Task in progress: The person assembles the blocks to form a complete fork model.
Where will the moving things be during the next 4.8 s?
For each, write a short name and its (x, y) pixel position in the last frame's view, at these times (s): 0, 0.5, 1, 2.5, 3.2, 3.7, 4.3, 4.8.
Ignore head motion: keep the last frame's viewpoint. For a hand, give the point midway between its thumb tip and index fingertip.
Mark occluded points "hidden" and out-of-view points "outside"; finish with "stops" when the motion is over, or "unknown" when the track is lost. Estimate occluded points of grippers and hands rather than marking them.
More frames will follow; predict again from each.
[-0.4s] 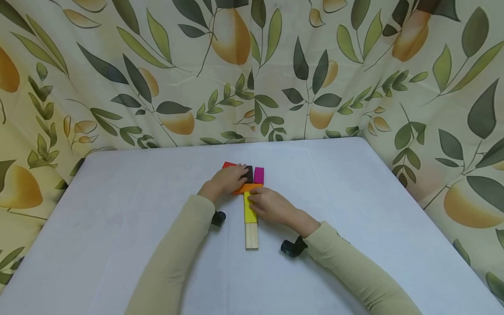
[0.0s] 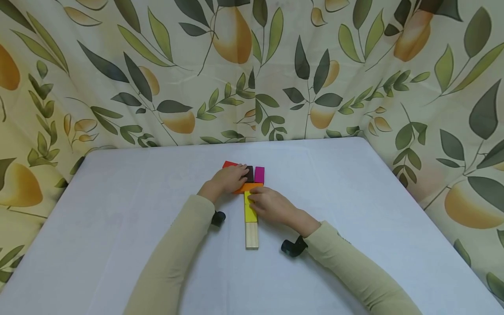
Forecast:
left hand: (258, 175) (258, 176) (258, 176) (245, 172) (245, 174) (244, 176) (243, 179) (241, 181)

